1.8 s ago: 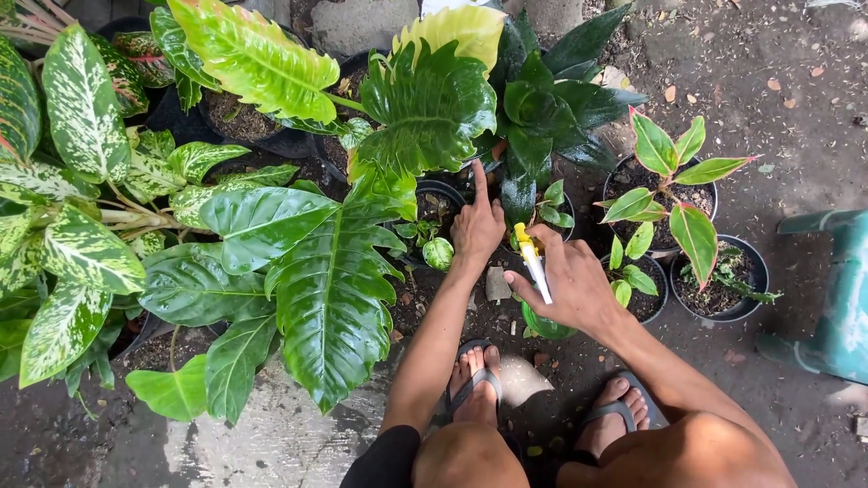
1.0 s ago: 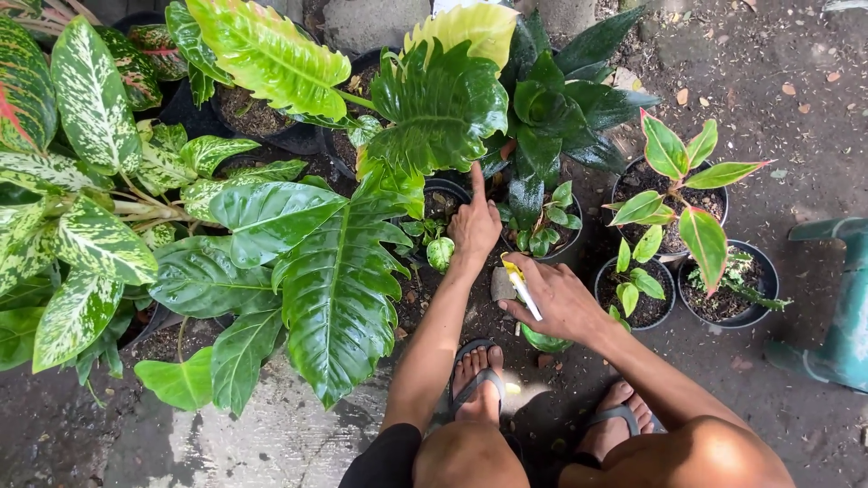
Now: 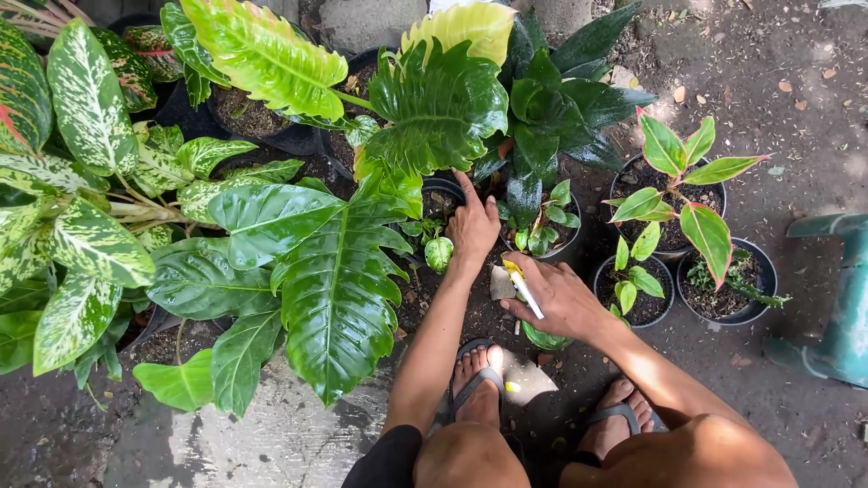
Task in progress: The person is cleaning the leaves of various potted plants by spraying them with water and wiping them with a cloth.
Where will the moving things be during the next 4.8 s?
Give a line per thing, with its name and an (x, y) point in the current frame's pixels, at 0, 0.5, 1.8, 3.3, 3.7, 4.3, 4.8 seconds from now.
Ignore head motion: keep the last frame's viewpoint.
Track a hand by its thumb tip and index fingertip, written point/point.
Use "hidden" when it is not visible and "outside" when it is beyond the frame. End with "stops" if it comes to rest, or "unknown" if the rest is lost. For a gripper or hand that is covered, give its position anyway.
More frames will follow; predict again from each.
left hand: (491, 202)/(459, 170) (500, 203)/(479, 162) (510, 177)/(499, 151) (484, 193)/(520, 196) (498, 236)/(495, 204) (505, 250)/(494, 194) (524, 270)/(531, 207)
right hand: (508, 305)/(505, 259) (506, 307)/(504, 261) (504, 306)/(507, 257) (516, 292)/(548, 255) (516, 295)/(533, 255) (538, 341)/(533, 289) (521, 238)/(516, 227)

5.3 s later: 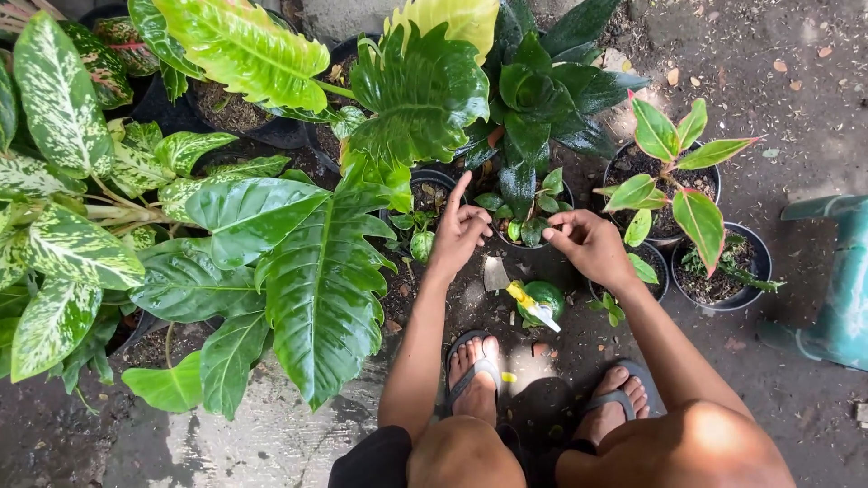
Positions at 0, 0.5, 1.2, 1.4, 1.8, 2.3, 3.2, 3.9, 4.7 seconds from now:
green spray bottle with white and yellow trigger: (537, 304) (537, 304) (537, 304) (537, 304) (533, 308) (540, 321) (523, 337) (541, 327) (530, 320)
left hand: (483, 222)/(467, 177) (488, 222)/(474, 184) (488, 224)/(475, 189) (489, 226)/(476, 191) (506, 291)/(511, 282) (496, 237)/(497, 222) (495, 238)/(497, 226) (486, 234)/(487, 216) (503, 201)/(502, 192)
right hand: (549, 236)/(551, 227) (546, 241)/(555, 231) (554, 274)/(563, 249) (565, 294)/(558, 279) (535, 334)/(515, 286) (527, 347)/(547, 302) (514, 363)/(520, 314) (524, 331)/(551, 318) (520, 339)/(542, 311)

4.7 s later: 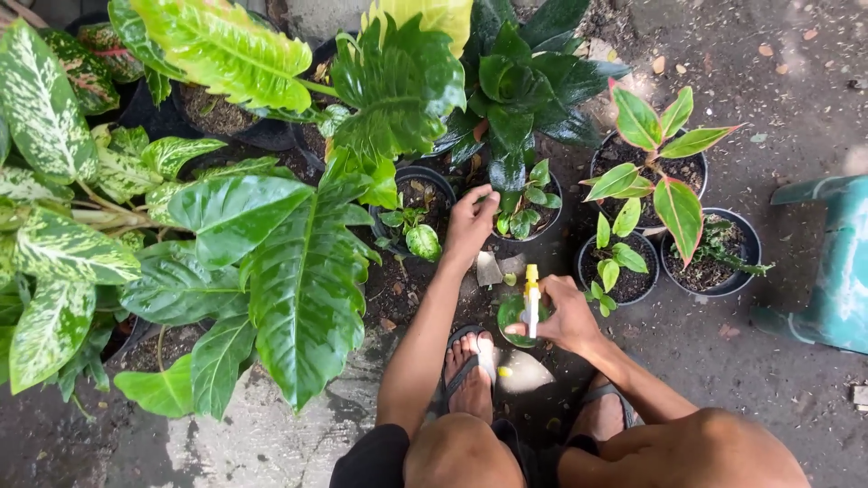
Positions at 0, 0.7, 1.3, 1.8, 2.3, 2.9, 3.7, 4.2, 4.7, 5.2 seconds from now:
left hand: (494, 194)/(493, 185) (488, 208)/(486, 191) (510, 214)/(513, 219) (502, 220)/(509, 201) (505, 210)/(524, 207) (484, 196)/(534, 204) (503, 250)/(497, 218) (489, 253)/(487, 244) (517, 155)/(516, 126) (510, 169)/(505, 144)
right hand: (515, 331)/(537, 303) (514, 329)/(534, 303) (521, 319)/(541, 292) (517, 329)/(529, 296) (519, 331)/(531, 294) (511, 333)/(521, 287) (530, 323)/(527, 271) (533, 287)/(532, 254) (561, 143)/(558, 127) (555, 152)/(543, 130)

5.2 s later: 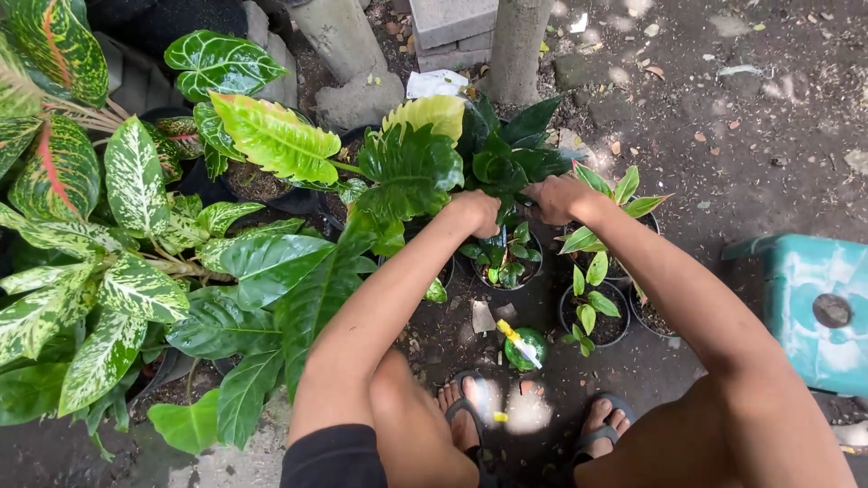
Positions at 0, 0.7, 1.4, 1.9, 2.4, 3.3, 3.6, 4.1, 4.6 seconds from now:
green spray bottle with white and yellow trigger: (522, 346) (522, 346) (520, 347) (507, 342) (506, 322) (509, 309) (505, 293) stops
left hand: (499, 228)/(494, 208) (490, 212)/(489, 195) (501, 224)/(500, 204) (503, 227)/(497, 202) (504, 227)/(490, 193) (503, 226)/(507, 183) (505, 229)/(521, 195) stops
right hand: (534, 214)/(524, 198) (515, 305)/(511, 290) (542, 352)/(507, 320) (521, 359)/(492, 312) (503, 333)/(497, 280) (501, 311)/(498, 262) (502, 280)/(507, 245) (500, 277)/(504, 256) (496, 280)/(497, 259)

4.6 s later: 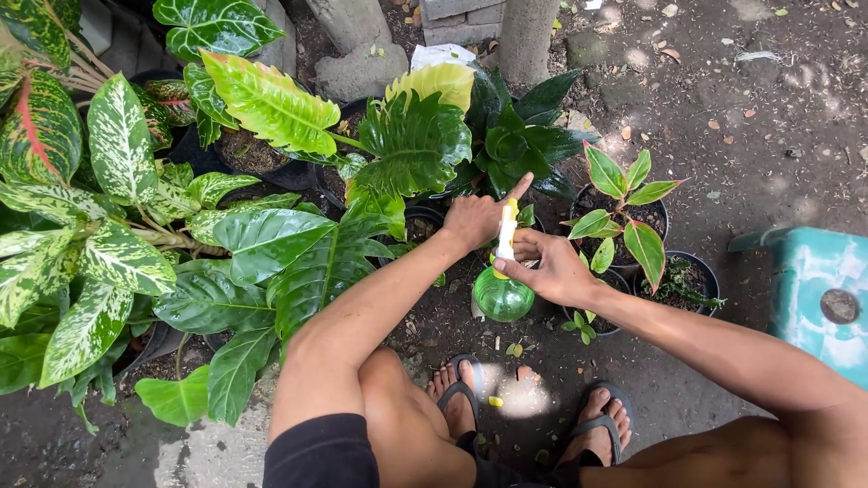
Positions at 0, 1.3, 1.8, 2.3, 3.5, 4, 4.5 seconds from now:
green spray bottle with white and yellow trigger: (503, 275) (503, 280) (516, 343) (519, 330) stops
left hand: (511, 214)/(530, 182) (514, 216)/(523, 197) (532, 201)/(533, 151) (528, 201)/(515, 160) (495, 211)/(495, 170) (482, 216)/(489, 176) (481, 222)/(498, 181)
right hand: (498, 263)/(499, 241) (498, 279)/(501, 253) (541, 360)/(509, 323) (534, 340)/(509, 312) (548, 189)/(557, 189) (564, 126)/(565, 114) (571, 150)/(579, 143)

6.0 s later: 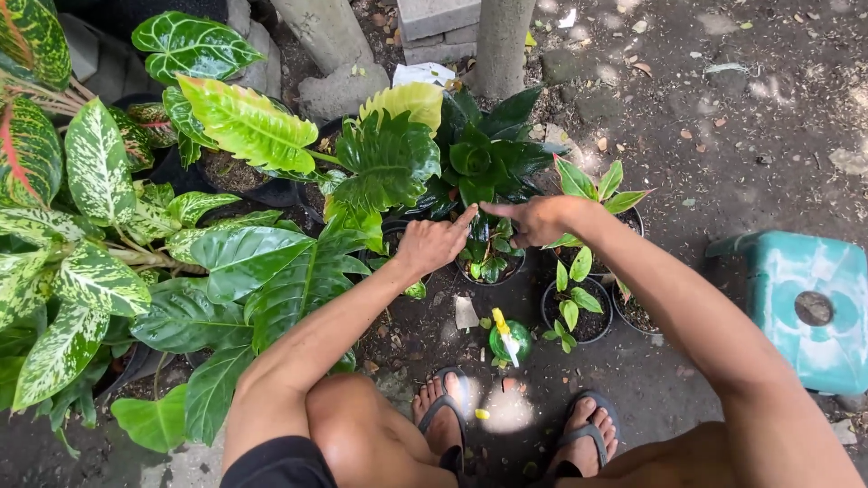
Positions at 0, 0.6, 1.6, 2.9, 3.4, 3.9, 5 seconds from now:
green spray bottle with white and yellow trigger: (507, 339) (502, 336) (605, 238) (557, 216) (527, 213) (511, 204) (529, 142)
left hand: (462, 234)/(475, 208) (469, 224)/(477, 207) (471, 235)/(480, 204) (456, 143)/(445, 140) (436, 123)/(435, 121) (445, 104)/(411, 98) (453, 126)/(419, 89)
right hand: (513, 245)/(490, 215) (519, 358)/(491, 293) (605, 182)/(589, 176) (527, 195)/(548, 207) (499, 190)/(524, 203) (480, 183)/(510, 195) (506, 75)/(493, 132)

